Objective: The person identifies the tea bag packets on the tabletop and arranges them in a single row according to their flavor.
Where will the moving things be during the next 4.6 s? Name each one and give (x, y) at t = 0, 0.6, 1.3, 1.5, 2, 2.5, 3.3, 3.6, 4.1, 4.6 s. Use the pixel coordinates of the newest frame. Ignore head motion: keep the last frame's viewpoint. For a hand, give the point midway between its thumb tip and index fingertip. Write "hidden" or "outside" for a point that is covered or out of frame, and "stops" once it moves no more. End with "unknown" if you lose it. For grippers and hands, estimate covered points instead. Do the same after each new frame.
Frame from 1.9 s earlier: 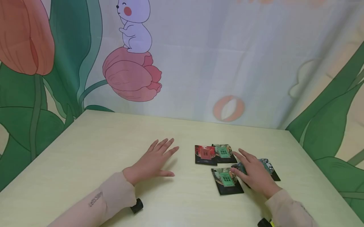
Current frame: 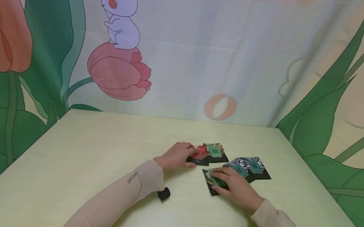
red tea bag packet: (198, 155) (198, 155) (195, 157) (195, 157) (192, 159) (187, 163) (178, 165) (175, 166) (170, 168) (168, 170)
left hand: (195, 156) (193, 156) (192, 156) (190, 158) (187, 160) (182, 162) (174, 166) (171, 167) (167, 168) (164, 171)

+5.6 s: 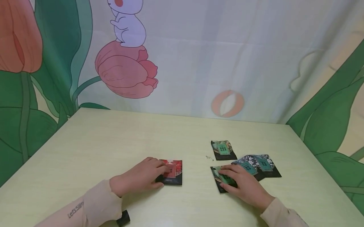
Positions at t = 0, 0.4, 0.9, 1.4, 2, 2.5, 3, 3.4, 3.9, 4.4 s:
green tea bag packet: (225, 178) (225, 179) (224, 178) (222, 177) (216, 175) (212, 174) (208, 173) (205, 173) (203, 173) (200, 173)
right hand: (216, 173) (215, 172) (215, 172) (212, 172) (207, 170) (203, 169) (199, 169) (197, 169) (195, 169) (192, 169)

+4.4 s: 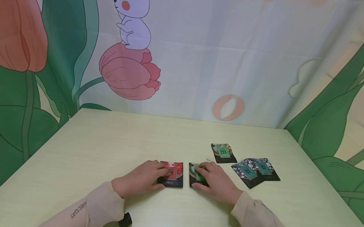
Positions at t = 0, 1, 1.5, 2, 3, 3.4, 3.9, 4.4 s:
right hand: (193, 171) (188, 171) (188, 171) (194, 165) (211, 152) (216, 149) (214, 150) (212, 151)

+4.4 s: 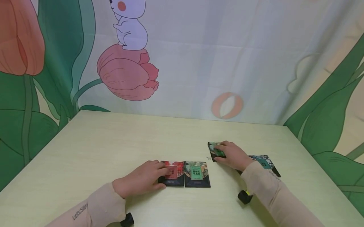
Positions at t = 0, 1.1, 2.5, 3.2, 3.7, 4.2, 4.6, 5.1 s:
green tea bag packet: (219, 151) (217, 158) (219, 168) (220, 172) stops
right hand: (212, 150) (210, 156) (211, 166) (212, 170) (212, 171) (217, 167) (231, 166) (239, 175)

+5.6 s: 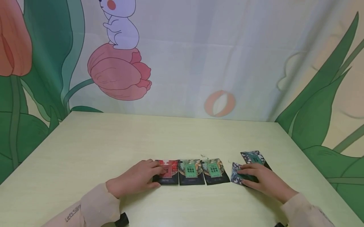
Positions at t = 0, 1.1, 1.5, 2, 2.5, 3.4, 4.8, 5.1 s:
blue floral tea bag packet: (245, 175) (245, 174) (244, 173) (242, 172) (241, 171) (238, 169) (235, 169) (234, 169)
right hand: (235, 172) (236, 169) (235, 167) (233, 166) (231, 165) (228, 163) (227, 161) (231, 158)

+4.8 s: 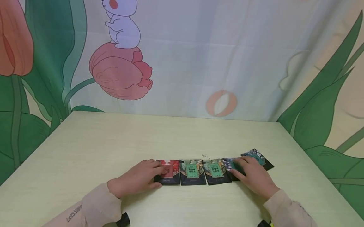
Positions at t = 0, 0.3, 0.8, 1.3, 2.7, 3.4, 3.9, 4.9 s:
blue floral tea bag packet: (257, 160) (257, 160) (256, 160) (256, 161) (258, 163) (259, 166) stops
right hand: (228, 161) (232, 158) (237, 155) (242, 153) (245, 156) (245, 158) stops

